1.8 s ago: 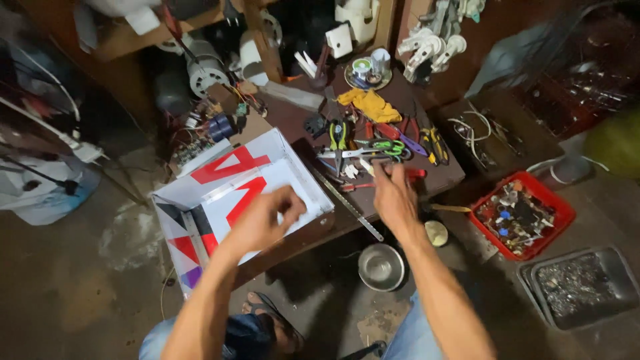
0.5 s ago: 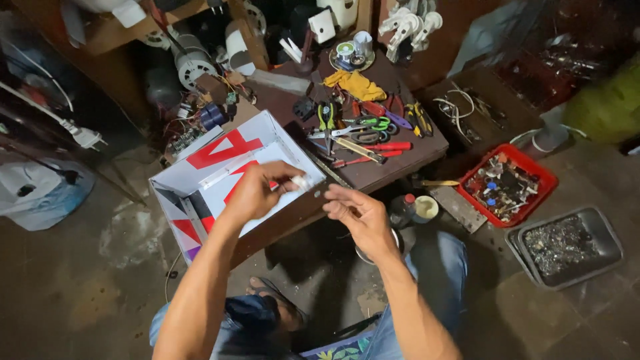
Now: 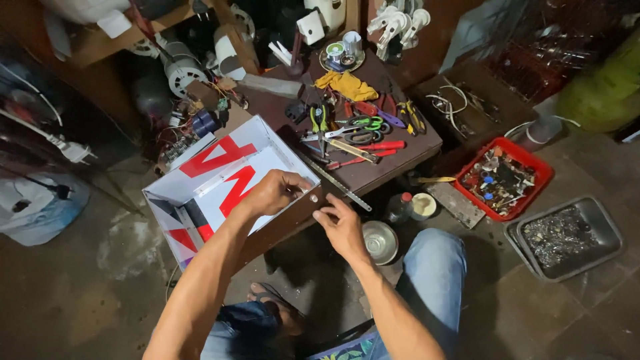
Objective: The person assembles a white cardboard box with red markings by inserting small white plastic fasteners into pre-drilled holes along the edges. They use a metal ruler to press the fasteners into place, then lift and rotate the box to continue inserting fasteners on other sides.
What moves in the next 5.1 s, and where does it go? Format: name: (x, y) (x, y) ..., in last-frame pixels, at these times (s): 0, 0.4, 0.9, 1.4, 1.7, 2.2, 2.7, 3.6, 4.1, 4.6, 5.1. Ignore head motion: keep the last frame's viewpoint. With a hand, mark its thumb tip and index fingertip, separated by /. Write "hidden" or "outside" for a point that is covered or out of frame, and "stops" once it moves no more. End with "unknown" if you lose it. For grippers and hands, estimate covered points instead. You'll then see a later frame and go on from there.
small white plastic fastener: (299, 190) (300, 190) (300, 192) (312, 197) stops
left hand: (304, 196)/(315, 188) (303, 193)/(316, 188) (305, 197)/(318, 192) (311, 195)/(324, 191) (313, 195)/(326, 190) (309, 188)/(315, 186) (309, 208)/(316, 193) stops
right hand: (317, 215)/(329, 195) (314, 203)/(323, 193) (314, 200)/(318, 194) (317, 200)/(319, 199) (317, 199)/(320, 200) (313, 197)/(316, 196) (320, 201)/(322, 199) (312, 202)/(324, 204) stops

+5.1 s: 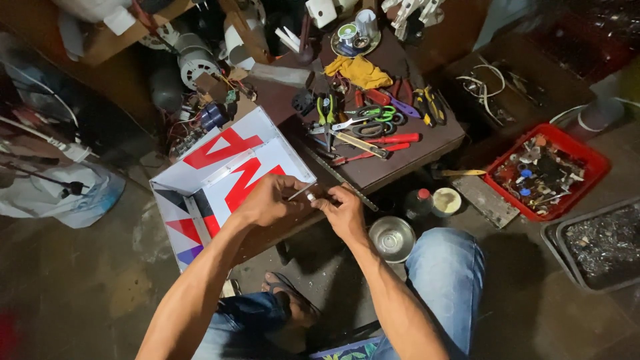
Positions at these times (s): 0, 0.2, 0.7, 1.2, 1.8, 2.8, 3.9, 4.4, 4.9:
white box with red letters: (233, 187) (233, 187) (232, 186) (211, 191) (216, 189) (217, 190) (228, 195) stops
small white plastic fastener: (311, 197) (311, 197) (310, 195) (260, 159) (268, 158) (272, 164) (305, 201) (287, 187) (256, 221)
left hand: (305, 207)/(314, 192) (306, 206)/(315, 190) (305, 206)/(312, 192) (262, 175)/(263, 163) (263, 173)/(271, 158) (269, 181)/(275, 166) (300, 216)/(307, 197) (293, 185)/(293, 184) (268, 220)/(258, 210)
right hand: (310, 199)/(325, 195) (311, 201)/(325, 195) (313, 200)/(325, 194) (286, 174)/(296, 158) (288, 164)/(298, 157) (298, 151)/(299, 166) (308, 203)/(320, 193) (329, 199)/(331, 198) (357, 174)/(356, 166)

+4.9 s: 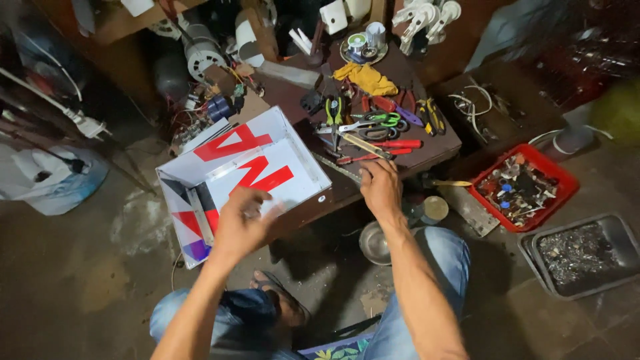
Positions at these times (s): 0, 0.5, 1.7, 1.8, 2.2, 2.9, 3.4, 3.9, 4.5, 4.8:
pale yellow utility knife: (367, 146) (353, 142) (330, 207) (330, 207) (324, 197) (322, 199) hidden hidden hidden hidden
left hand: (281, 207)/(271, 196) (296, 208)/(285, 213) (294, 207)/(281, 213) (294, 205)/(283, 211) (301, 209)/(290, 211) (294, 212)/(289, 212) (295, 212)/(289, 214) (292, 209)/(288, 214) stops
right hand: (362, 172)/(361, 164) (360, 152)/(362, 145) (338, 210)/(334, 201) (339, 210)/(334, 199) (336, 204)/(334, 192) (334, 203)/(334, 193) stops

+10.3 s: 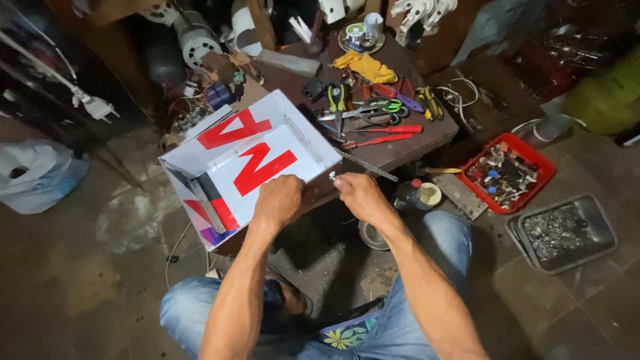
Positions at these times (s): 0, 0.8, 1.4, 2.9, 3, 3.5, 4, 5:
pale yellow utility knife: hidden hidden hidden hidden hidden (343, 186) (340, 181) (361, 131)
left hand: (302, 199)/(302, 202) (300, 201)/(300, 203) (301, 203)/(302, 202) (300, 199)/(302, 201) (299, 198)/(301, 200) (301, 199)/(300, 199) (301, 198)/(301, 201) (277, 171)/(284, 153)
right hand: (337, 182)/(334, 181) (338, 188)/(339, 186) (339, 188)/(343, 186) (338, 185)/(338, 177) (335, 184)/(342, 177) (336, 185)/(334, 177) (345, 182)/(340, 196) (369, 145)/(362, 129)

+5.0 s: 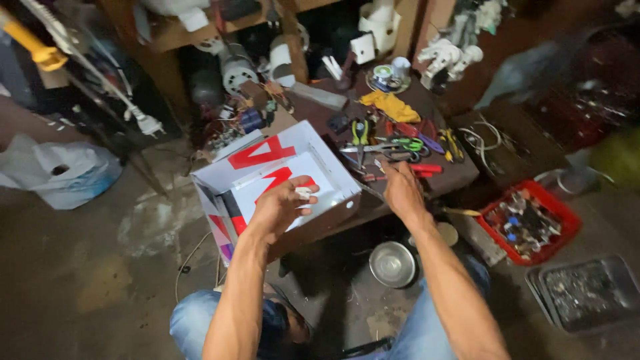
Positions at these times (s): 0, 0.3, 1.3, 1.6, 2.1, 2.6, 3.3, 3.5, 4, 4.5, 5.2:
small white plastic fastener: (303, 192) (303, 192) (340, 196) (343, 197) (342, 200) (347, 204) stops
left hand: (299, 197)/(307, 180) (305, 202)/(301, 176) (340, 203)/(346, 193) (339, 200)/(350, 192) (343, 205)/(344, 198) (341, 202)/(343, 197) (341, 202)/(342, 198) (341, 202)/(342, 198) (352, 215)/(352, 194) stops
right hand: (388, 180)/(382, 163) (376, 168)/(375, 166) (375, 181)/(371, 174) (370, 197)/(364, 190) (356, 208)/(361, 204) (359, 207)/(362, 206) (354, 205)/(354, 201) (354, 205)/(354, 201) (350, 202)/(352, 199) (351, 203)/(354, 199) (349, 208)/(358, 205)

